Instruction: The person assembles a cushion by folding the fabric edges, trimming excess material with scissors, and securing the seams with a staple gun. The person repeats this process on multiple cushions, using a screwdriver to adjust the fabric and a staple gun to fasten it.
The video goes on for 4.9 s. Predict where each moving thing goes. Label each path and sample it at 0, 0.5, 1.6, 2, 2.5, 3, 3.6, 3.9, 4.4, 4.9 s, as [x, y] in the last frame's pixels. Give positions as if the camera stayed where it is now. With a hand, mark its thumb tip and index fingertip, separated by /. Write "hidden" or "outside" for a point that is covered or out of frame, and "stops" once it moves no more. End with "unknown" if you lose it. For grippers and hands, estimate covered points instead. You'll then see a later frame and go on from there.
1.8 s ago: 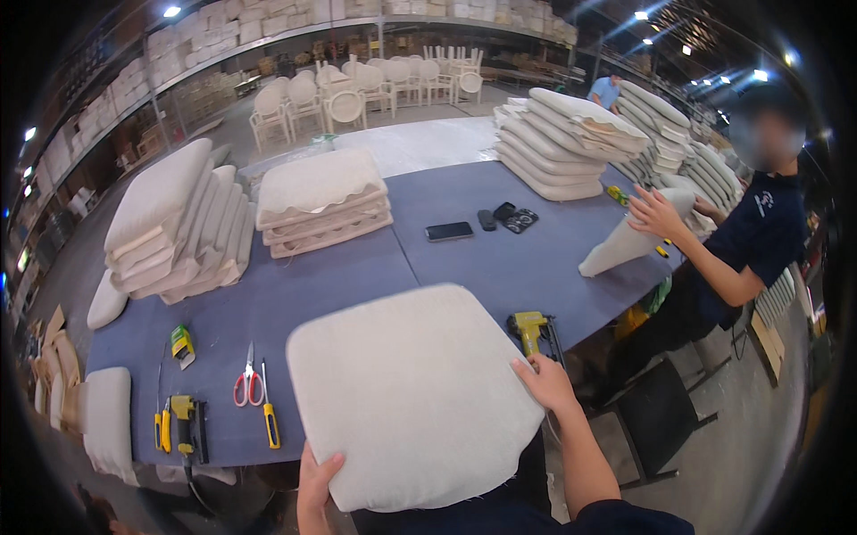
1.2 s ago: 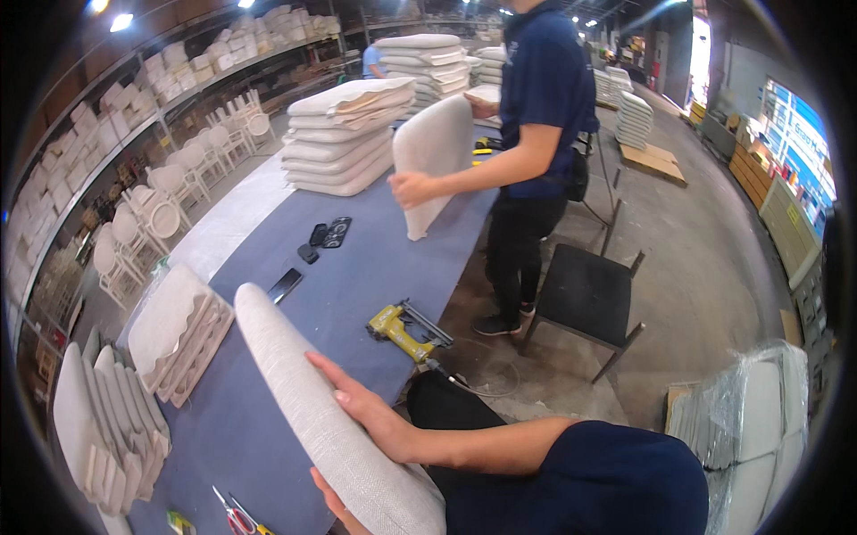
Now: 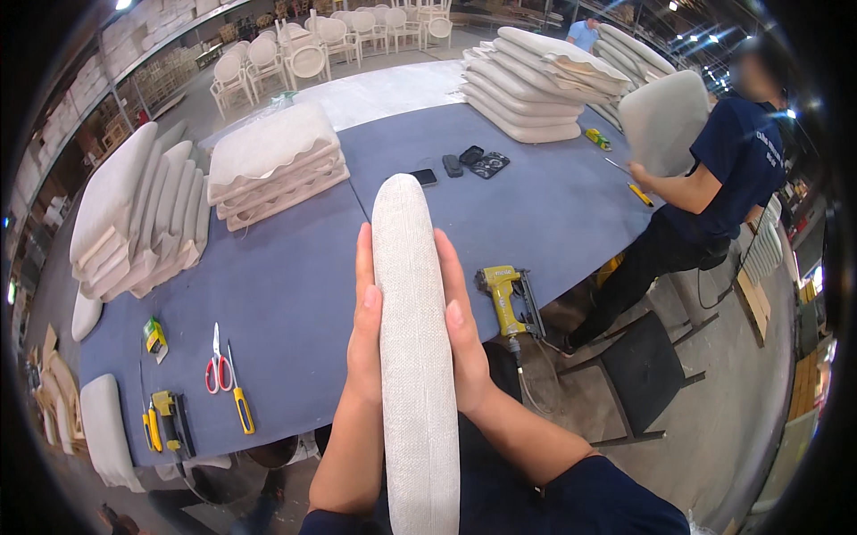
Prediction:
light grey fabric seat cushion: [415, 354] [390, 357] [366, 335] [363, 337] [362, 334] [359, 334] [356, 332] [359, 328] [363, 328] [363, 317]
left hand: [367, 289]/[369, 230] [392, 423]/[336, 287] [320, 316]/[301, 292] [321, 316]/[301, 291] [321, 317]/[302, 293] [318, 320]/[301, 296] [313, 322]/[297, 301] [315, 322]/[299, 301] [314, 325]/[299, 305] [311, 331]/[292, 302]
right hand: [458, 302]/[436, 237] [432, 364]/[427, 329] [436, 392]/[438, 385] [425, 386]/[431, 409] [417, 383]/[419, 401] [423, 398]/[416, 401] [421, 390]/[413, 390] [430, 407]/[418, 398] [427, 401]/[416, 382] [413, 381]/[411, 366]

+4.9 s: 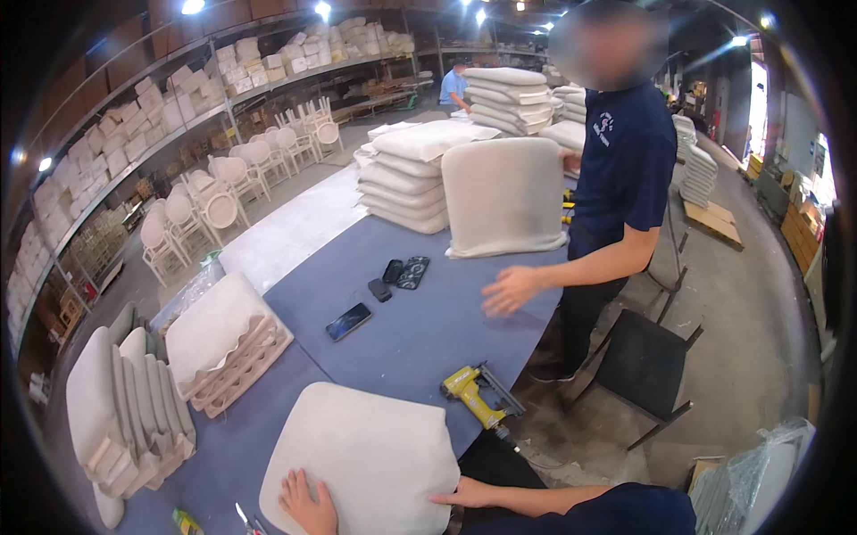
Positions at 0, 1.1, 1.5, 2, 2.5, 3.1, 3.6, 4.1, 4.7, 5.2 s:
light grey fabric seat cushion: [364, 461] [370, 472] [392, 466] [310, 423] [308, 401] [318, 410] [321, 415] [312, 414] [305, 419] [315, 406]
left hand: [325, 486]/[298, 469] [285, 462]/[277, 470] [316, 462]/[319, 471] [296, 382]/[298, 395] [257, 366]/[250, 390] [282, 389]/[284, 408] [294, 402]/[295, 410] [266, 383]/[261, 395] [264, 360]/[259, 358] [269, 365]/[261, 382]
right hand: [432, 497]/[425, 484] [435, 501]/[428, 488] [436, 483]/[423, 477] [306, 406]/[317, 437] [263, 388]/[273, 419] [280, 409]/[299, 440] [287, 402]/[296, 449] [289, 400]/[305, 443] [287, 390]/[309, 428] [279, 395]/[301, 435]

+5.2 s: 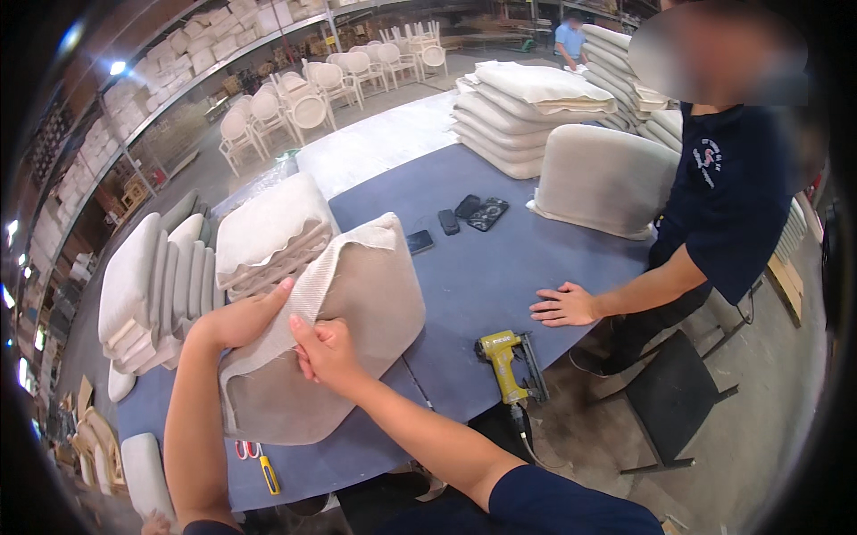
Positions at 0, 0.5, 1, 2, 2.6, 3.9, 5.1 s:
light grey fabric seat cushion: [328, 334] [317, 338] [319, 341] [317, 343] [328, 350] [330, 355] [401, 402]
yellow pneumatic staple gun: [509, 365] [509, 365] [509, 365] [498, 359] [359, 375] [419, 360] [483, 321]
left hand: [289, 282]/[282, 295] [301, 308]/[298, 311] [298, 317]/[293, 320] [315, 320]/[303, 310] [301, 351]/[301, 324] [309, 356]/[286, 340] [410, 448]/[375, 411]
right hand: [292, 316]/[306, 362] [299, 320]/[311, 361] [296, 327]/[307, 369] [497, 380]/[508, 344] [364, 405]/[364, 380] [417, 381]/[424, 364] [483, 435]/[499, 446]

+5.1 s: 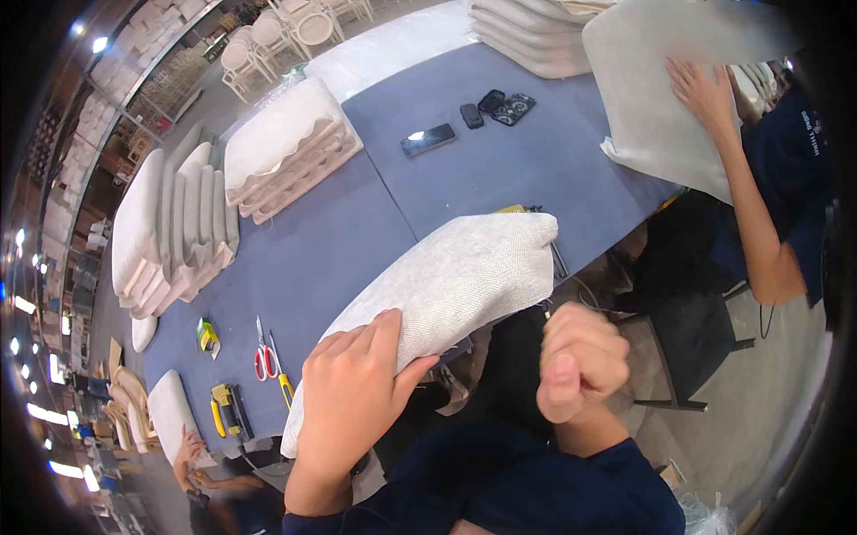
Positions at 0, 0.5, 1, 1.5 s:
light grey fabric seat cushion: [426, 305] [461, 307] [455, 277] [362, 222]
left hand: [435, 361]/[396, 316] [443, 388]/[411, 331] [423, 365]/[381, 306] [368, 145]/[350, 144]
right hand: [523, 348]/[539, 363] [503, 336]/[504, 306] [482, 303]/[488, 261] [393, 154]/[389, 186]

